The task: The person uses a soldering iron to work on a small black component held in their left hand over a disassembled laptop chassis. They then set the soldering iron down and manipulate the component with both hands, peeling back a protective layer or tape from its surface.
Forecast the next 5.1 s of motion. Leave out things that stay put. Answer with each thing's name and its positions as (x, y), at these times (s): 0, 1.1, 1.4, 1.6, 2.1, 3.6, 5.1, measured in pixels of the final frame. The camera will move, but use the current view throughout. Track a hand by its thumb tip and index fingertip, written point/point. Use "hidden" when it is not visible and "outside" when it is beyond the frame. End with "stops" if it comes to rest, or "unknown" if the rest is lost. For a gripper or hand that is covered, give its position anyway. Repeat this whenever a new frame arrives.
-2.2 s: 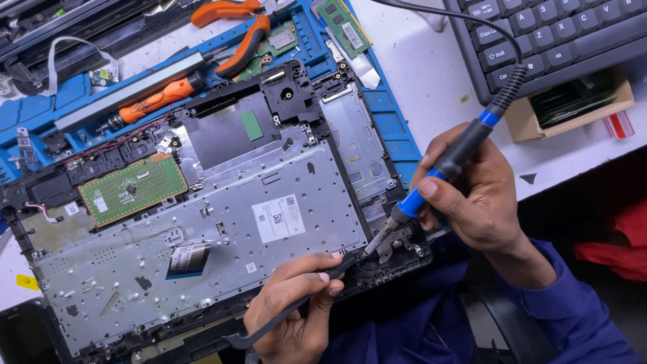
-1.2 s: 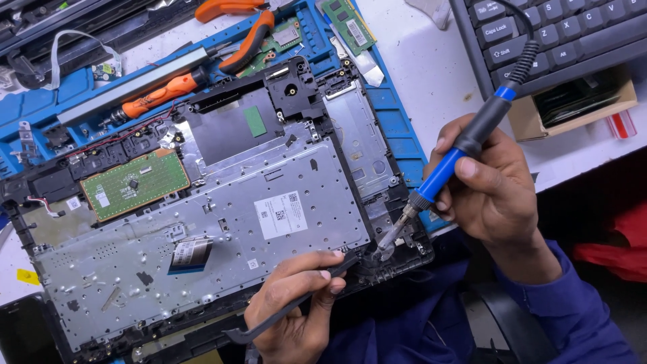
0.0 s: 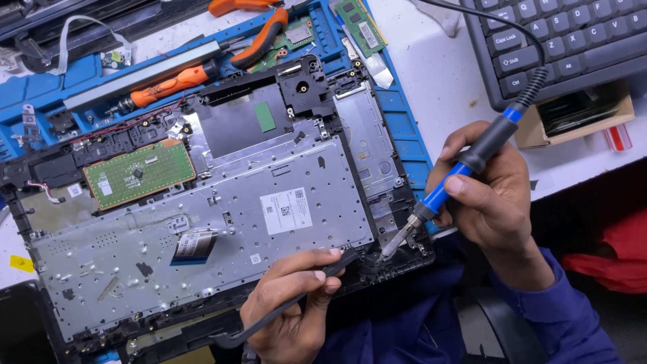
right hand: (450, 180)/(449, 157) (448, 178)/(455, 166) (447, 180)/(452, 166) (445, 181)/(451, 166) stops

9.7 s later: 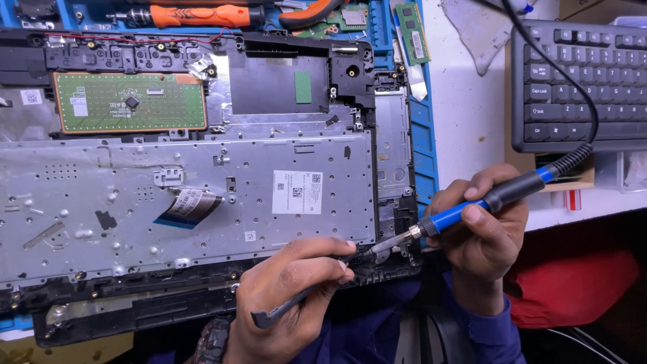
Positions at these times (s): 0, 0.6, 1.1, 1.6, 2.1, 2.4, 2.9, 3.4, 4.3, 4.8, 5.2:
thin black plastic strip: (305, 292) (304, 293) (304, 292) (304, 292) (304, 292) (303, 293) (303, 292) (301, 293) (290, 302) stops

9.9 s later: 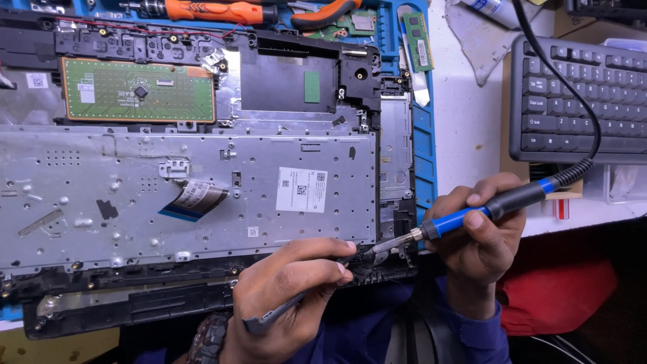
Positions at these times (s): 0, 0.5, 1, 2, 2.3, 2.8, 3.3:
blue and black soldering iron: (486, 211) (491, 210) (489, 211) (488, 212) (490, 206) (496, 196) (496, 189)
thin black plastic strip: (297, 298) (296, 298) (297, 298) (294, 299) (296, 293) (310, 284) (311, 282)
left hand: (346, 273)/(342, 275) (345, 271)/(342, 276) (344, 270)/(342, 276) (343, 272)/(339, 277) (350, 268)/(344, 272) (359, 267)/(349, 269) (359, 271)/(350, 269)
right hand: (471, 214)/(477, 205) (475, 213)/(479, 204) (473, 215)/(477, 203) (472, 215)/(476, 204) (472, 207)/(477, 200) (482, 201)/(480, 188) (485, 193)/(477, 178)

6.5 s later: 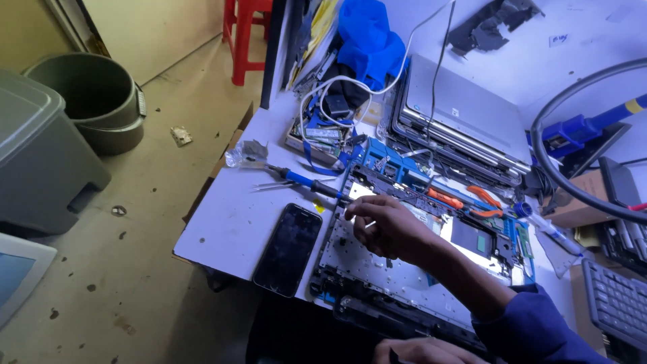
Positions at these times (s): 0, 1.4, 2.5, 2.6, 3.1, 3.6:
right hand: (351, 209)/(348, 220) outside outside outside outside outside

